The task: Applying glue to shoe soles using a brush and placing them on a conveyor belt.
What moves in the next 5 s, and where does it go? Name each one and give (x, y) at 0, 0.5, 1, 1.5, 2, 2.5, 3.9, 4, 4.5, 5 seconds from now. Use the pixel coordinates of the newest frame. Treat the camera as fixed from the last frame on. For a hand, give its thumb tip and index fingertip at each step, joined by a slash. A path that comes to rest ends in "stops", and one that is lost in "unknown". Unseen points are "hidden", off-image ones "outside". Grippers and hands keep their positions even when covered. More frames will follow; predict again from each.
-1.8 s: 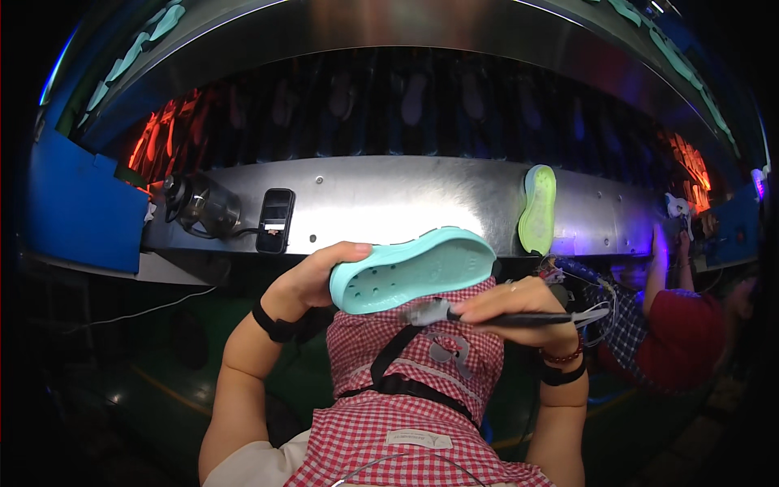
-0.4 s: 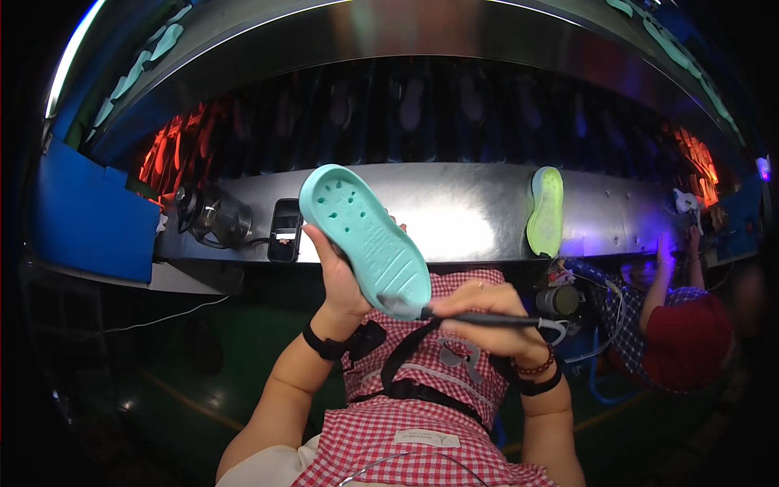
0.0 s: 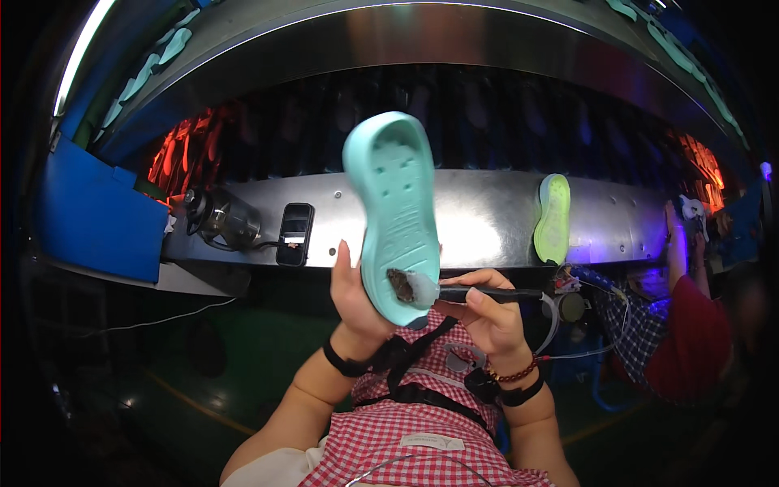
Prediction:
turquoise shoe sole: (397, 219) (408, 217) (429, 223) (442, 292) (423, 283) (438, 257) (395, 225) (350, 179) (204, 23) (204, 23)
black-handled glue brush: (463, 293) (470, 312) (466, 342) (482, 337) (496, 306) (462, 296) (525, 276) (515, 270) (511, 261) (520, 270)
left hand: (335, 234)/(405, 208) (361, 235)/(417, 216) (382, 225)/(423, 213) (421, 267)/(440, 280) (400, 269)/(420, 269) (403, 253)/(432, 250) (339, 228)/(382, 213) (276, 197)/(334, 178) outside outside
right hand: (468, 300)/(458, 287) (455, 321)/(450, 302) (451, 360)/(441, 344) (479, 348)/(461, 342) (497, 318)/(483, 305) (458, 298)/(448, 285) (553, 281)/(546, 266) (548, 276)/(540, 265) (530, 264)/(523, 253) (538, 274)/(534, 264)

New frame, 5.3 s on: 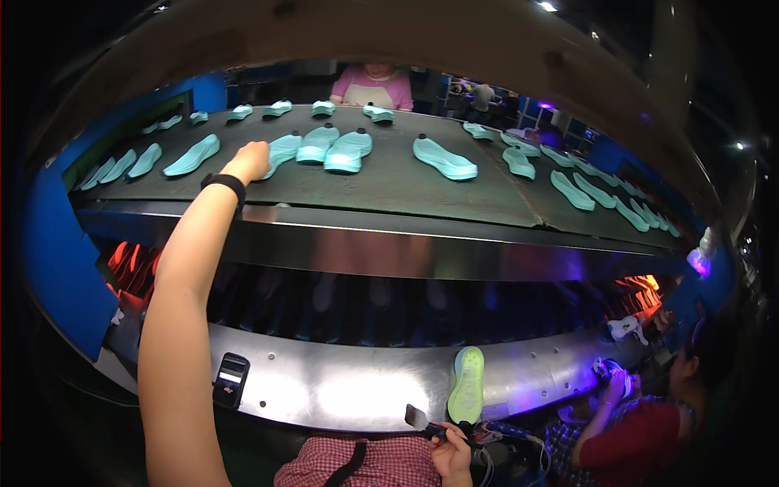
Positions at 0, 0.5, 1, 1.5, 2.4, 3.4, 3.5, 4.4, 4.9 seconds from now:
turquoise shoe sole: (280, 152) (313, 156) (361, 201) (322, 440) (327, 431) (295, 404) (294, 403) (361, 432) (341, 446)
black-handled glue brush: (432, 429) (437, 430) (463, 425) (440, 420) (380, 450) (378, 456) (377, 463) (383, 474) (395, 479)
left hand: (267, 168)/(261, 160) (305, 167)/(301, 164) (337, 184)/(334, 188) (301, 418)/(346, 432) (291, 400)/(339, 404) (240, 388)/(302, 380) (239, 387)/(301, 380) (326, 423)/(355, 433) (308, 425)/(334, 436)
right hand: (451, 432)/(446, 424) (453, 433)/(448, 426) (461, 429)/(463, 417) (444, 423)/(443, 411) (365, 457)/(359, 444) (374, 465)/(368, 452) (372, 470)/(364, 458) outside/(362, 475) (389, 485)/(377, 476)

